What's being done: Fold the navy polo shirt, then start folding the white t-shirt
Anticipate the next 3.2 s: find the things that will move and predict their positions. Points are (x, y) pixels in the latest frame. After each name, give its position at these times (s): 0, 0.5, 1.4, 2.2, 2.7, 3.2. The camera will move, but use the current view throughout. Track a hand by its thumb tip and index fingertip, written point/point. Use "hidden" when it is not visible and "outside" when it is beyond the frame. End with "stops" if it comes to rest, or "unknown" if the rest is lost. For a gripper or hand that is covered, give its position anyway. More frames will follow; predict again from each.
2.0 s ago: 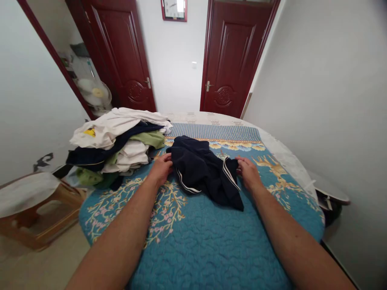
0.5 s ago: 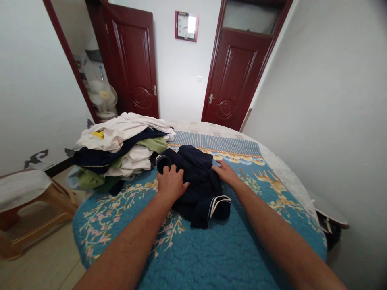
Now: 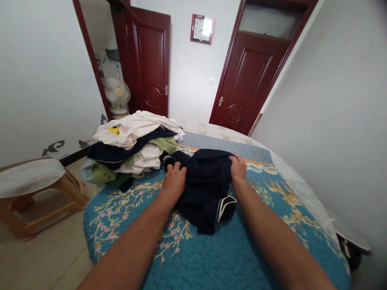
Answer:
navy polo shirt: (203, 184) (213, 182) (216, 182) (216, 178) stops
left hand: (180, 175)/(187, 172) (191, 174)/(193, 171) (183, 156)/(185, 157) (173, 159)/(173, 155) (184, 164)/(180, 159) (180, 161)/(176, 155)
right hand: (231, 158)/(230, 156) (270, 178)/(272, 175) (254, 180)/(250, 175) (277, 176)/(272, 172) (270, 185)/(272, 187) (288, 175)/(285, 172)

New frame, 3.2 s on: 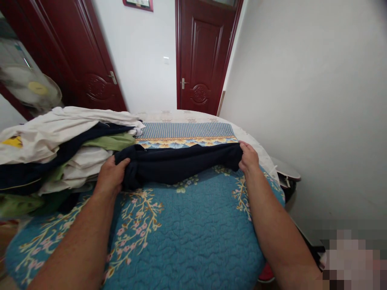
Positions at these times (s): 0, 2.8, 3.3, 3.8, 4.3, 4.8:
navy polo shirt: (180, 164) (183, 141) (186, 154) (188, 159) stops
left hand: (133, 159)/(129, 154) (130, 142)/(132, 141) (137, 167)/(141, 170) (124, 196)/(130, 193) (118, 180)/(127, 175) (117, 167)/(110, 163)

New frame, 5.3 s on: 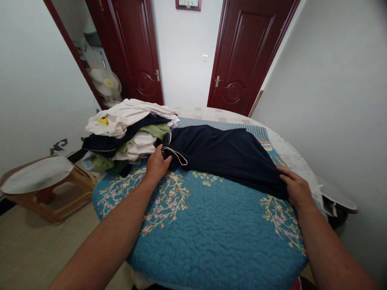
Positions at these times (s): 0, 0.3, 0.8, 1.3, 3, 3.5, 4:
navy polo shirt: (221, 155) (222, 154) (224, 155) (221, 154) (214, 146) (225, 70) (215, 135)
left hand: (171, 156)/(162, 144) (176, 153)/(173, 143) (170, 155)/(166, 154) (152, 147)/(151, 147) (178, 113)/(174, 115) unknown
right hand: (280, 174)/(278, 168) (280, 173)/(280, 168) (282, 173)/(281, 169) (295, 173)/(297, 167) (263, 129)/(267, 131) (324, 63)/(325, 61) (284, 157)/(282, 160)

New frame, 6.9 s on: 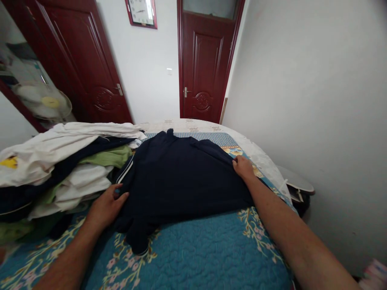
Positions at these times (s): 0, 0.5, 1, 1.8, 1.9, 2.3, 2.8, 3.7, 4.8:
navy polo shirt: (183, 179) (180, 183) (184, 188) (192, 180) (191, 178) (193, 181) (190, 188) (191, 185) (193, 187)
right hand: (233, 161)/(235, 161) (215, 148)/(216, 143) (227, 144)/(230, 139) (261, 184)/(263, 180) (266, 181)/(268, 179) (270, 186)/(272, 183) unknown

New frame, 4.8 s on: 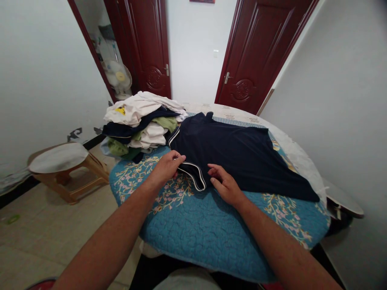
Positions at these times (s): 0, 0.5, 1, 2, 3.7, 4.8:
navy polo shirt: (231, 154) (233, 156) (231, 157) (229, 156) (224, 147) (224, 147)
left hand: (187, 157)/(182, 163) (188, 177)/(183, 184) (192, 176)/(193, 181) (166, 156)/(163, 161) (187, 153)/(185, 151) (181, 148)/(181, 147)
right hand: (213, 181)/(207, 167) (201, 199)/(192, 189) (201, 198)/(199, 191) (207, 190)/(206, 192) (272, 187)/(264, 180) (320, 188)/(315, 185)

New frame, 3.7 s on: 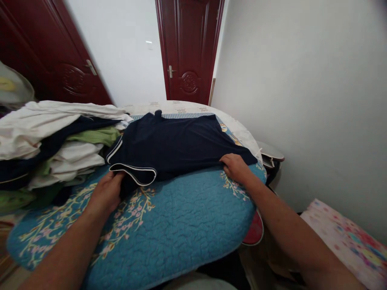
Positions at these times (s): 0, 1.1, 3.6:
navy polo shirt: (175, 146) (174, 146) (187, 151)
left hand: (132, 167)/(132, 165) (119, 165)/(123, 163) (113, 171)/(113, 169)
right hand: (225, 166)/(219, 162) (255, 154)/(253, 152) (248, 146)/(247, 143)

